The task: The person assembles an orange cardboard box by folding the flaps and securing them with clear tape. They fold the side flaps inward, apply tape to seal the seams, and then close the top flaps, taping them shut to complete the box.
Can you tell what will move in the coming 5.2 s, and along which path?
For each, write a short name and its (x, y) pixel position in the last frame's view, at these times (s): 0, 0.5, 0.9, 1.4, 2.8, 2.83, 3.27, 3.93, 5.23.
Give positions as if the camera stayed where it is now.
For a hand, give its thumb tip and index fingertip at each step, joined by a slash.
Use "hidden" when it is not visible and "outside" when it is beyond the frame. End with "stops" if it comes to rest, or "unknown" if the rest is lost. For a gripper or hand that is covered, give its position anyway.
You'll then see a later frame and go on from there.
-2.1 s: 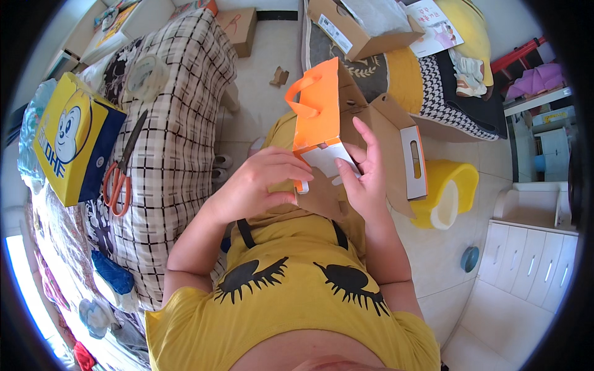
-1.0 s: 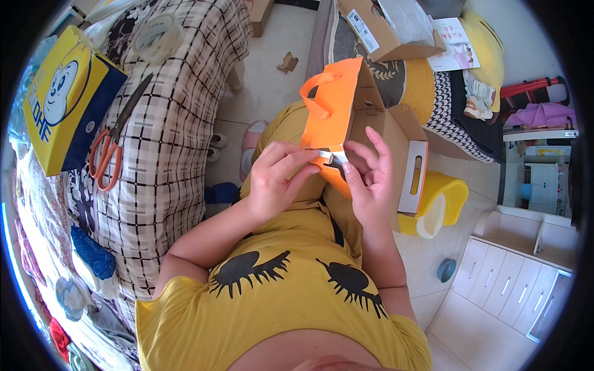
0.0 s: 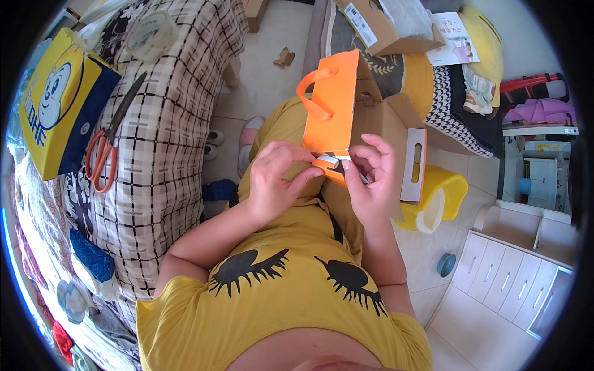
orange cardboard box: (355, 123) (358, 123) (362, 121) (363, 121) (363, 125) (363, 125) (360, 125) (360, 130) (372, 137)
left hand: (317, 172)/(310, 158) (318, 172)/(312, 161) (316, 174)/(312, 162) (314, 172)/(311, 161) (314, 173)/(313, 168) (314, 173)/(313, 167) (313, 176)/(312, 169) (325, 190)/(331, 173) (318, 177)/(332, 172)
right hand: (346, 164)/(363, 136) (350, 165)/(371, 137) (338, 170)/(333, 164) (337, 167)/(342, 165) (344, 173)/(365, 170) (343, 172)/(364, 168) (338, 171)/(359, 164) (342, 177)/(363, 169) (355, 178)/(376, 170)

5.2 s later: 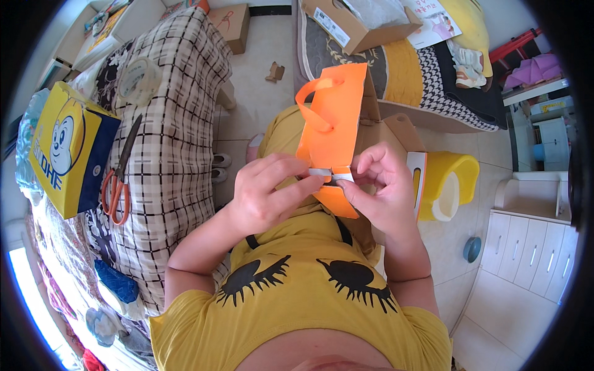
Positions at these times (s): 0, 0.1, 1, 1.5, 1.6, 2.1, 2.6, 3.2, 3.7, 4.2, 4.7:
orange cardboard box: (351, 137) (350, 137) (348, 145) (347, 146) (347, 145) (349, 146) (347, 146) (348, 146) (356, 142) (368, 134) (370, 126)
left hand: (306, 185)/(316, 179) (307, 185)/(315, 179) (313, 203)/(309, 191) (314, 203)/(308, 192) (315, 203)/(308, 193) (314, 203)/(307, 196) (319, 201)/(298, 178) (318, 190)/(313, 173) (326, 177)/(324, 156) (338, 158)/(336, 151) (332, 143)/(330, 132)
right hand: (341, 181)/(359, 170) (338, 184)/(357, 172) (339, 199)/(358, 200) (340, 203)/(349, 202) (342, 201)/(352, 200) (344, 204)/(353, 205) (333, 211)/(347, 181) (336, 194)/(358, 172) (355, 177)/(376, 160) (360, 160)/(376, 135) (358, 157)/(378, 124)

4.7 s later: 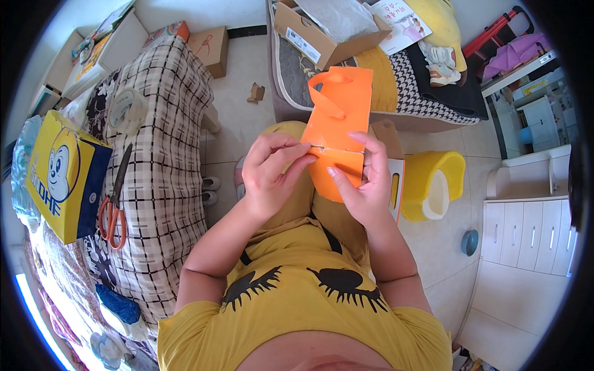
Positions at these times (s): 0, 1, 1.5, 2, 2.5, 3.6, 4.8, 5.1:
orange cardboard box: (342, 137) (337, 140) (340, 135) (351, 133) (340, 137) (335, 135) (330, 151) (331, 155)
strip of clear tape: hidden hidden hidden hidden hidden (291, 84) (261, 150) (288, 158)
left hand: (308, 157)/(304, 148) (309, 159)/(307, 141) (310, 156)/(320, 144) (307, 177)/(307, 155) (311, 176)/(311, 168) (306, 147)/(278, 98) (283, 190)/(261, 157) (282, 198)/(284, 166)
right hand: (333, 168)/(348, 134) (332, 167)/(342, 131) (336, 159)/(348, 122) (303, 164)/(295, 146) (284, 182)/(280, 170) (344, 156)/(359, 114) (279, 197)/(291, 157) (286, 209)/(297, 161)

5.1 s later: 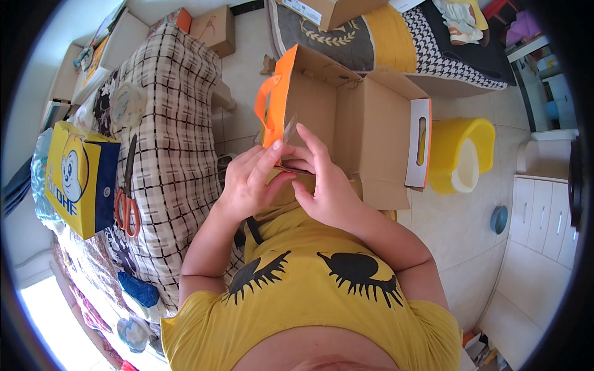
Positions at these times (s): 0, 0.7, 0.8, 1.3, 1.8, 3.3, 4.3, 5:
orange cardboard box: (339, 121) (334, 125) (332, 126) (318, 128) (317, 127) (367, 90) (311, 92) (325, 119)
strip of clear tape: (290, 128) (250, 149) (251, 157) (276, 186) (287, 185) hidden hidden (210, 101)
left hand: (290, 172)/(282, 137) (270, 178)/(248, 150) (272, 184)/(250, 158) (288, 208)/(273, 186) (295, 211)/(280, 182) (287, 162)/(244, 113) (269, 180)/(220, 140) (248, 150)/(210, 115)
right hand: (294, 184)/(299, 130) (360, 235)/(357, 218) (367, 224)/(362, 208) (374, 182)/(370, 161) (354, 184)/(365, 160) (375, 129)/(385, 88) (347, 158)/(380, 109) (356, 149)/(386, 105)

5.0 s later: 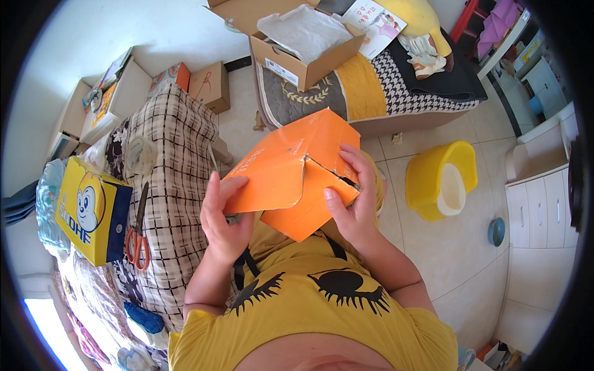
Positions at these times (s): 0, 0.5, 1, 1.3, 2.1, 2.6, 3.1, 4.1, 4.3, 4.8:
orange cardboard box: (297, 172) (295, 170) (295, 173) (299, 172) (317, 178) (297, 181) (296, 190) (297, 193) stops
strip of clear tape: (213, 160) (199, 159) (202, 161) (231, 154) (351, 121) (298, 180) hidden hidden (302, 182) hidden
left hand: (242, 198)/(213, 172) (218, 188)/(199, 168) (241, 212)/(204, 173) (265, 228)/(231, 164) (306, 187)/(329, 129) (296, 164)/(298, 157) (316, 160)/(303, 161) (303, 170)/(297, 164) (296, 178)/(299, 165) (299, 176)/(308, 160)
right hand: (325, 192)/(344, 154) (327, 199)/(341, 161) (326, 202)/(336, 167) (323, 203)/(333, 169) (316, 204)/(325, 172) (318, 203)/(327, 171) stops

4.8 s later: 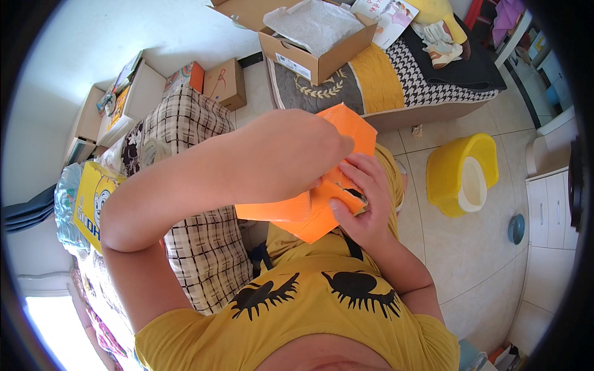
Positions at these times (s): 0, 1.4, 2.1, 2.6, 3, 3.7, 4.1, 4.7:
orange cardboard box: (314, 195) (313, 181) (316, 181) (313, 177) (333, 172) (331, 180) (316, 166) (301, 170)
left hand: (310, 177)/(319, 160) (322, 153)/(334, 145) (327, 155)/(344, 141) (327, 142)/(339, 126) (320, 178)/(331, 163) (321, 172)/(329, 154) (306, 257)/(311, 239) (311, 193)/(308, 168)
right hand: (333, 201)/(342, 167) (335, 198)/(351, 160) (340, 198)/(351, 162) (337, 200)/(348, 167) (339, 196)/(351, 162) (345, 194)/(359, 158) (354, 195)/(368, 154) (339, 212)/(345, 180)

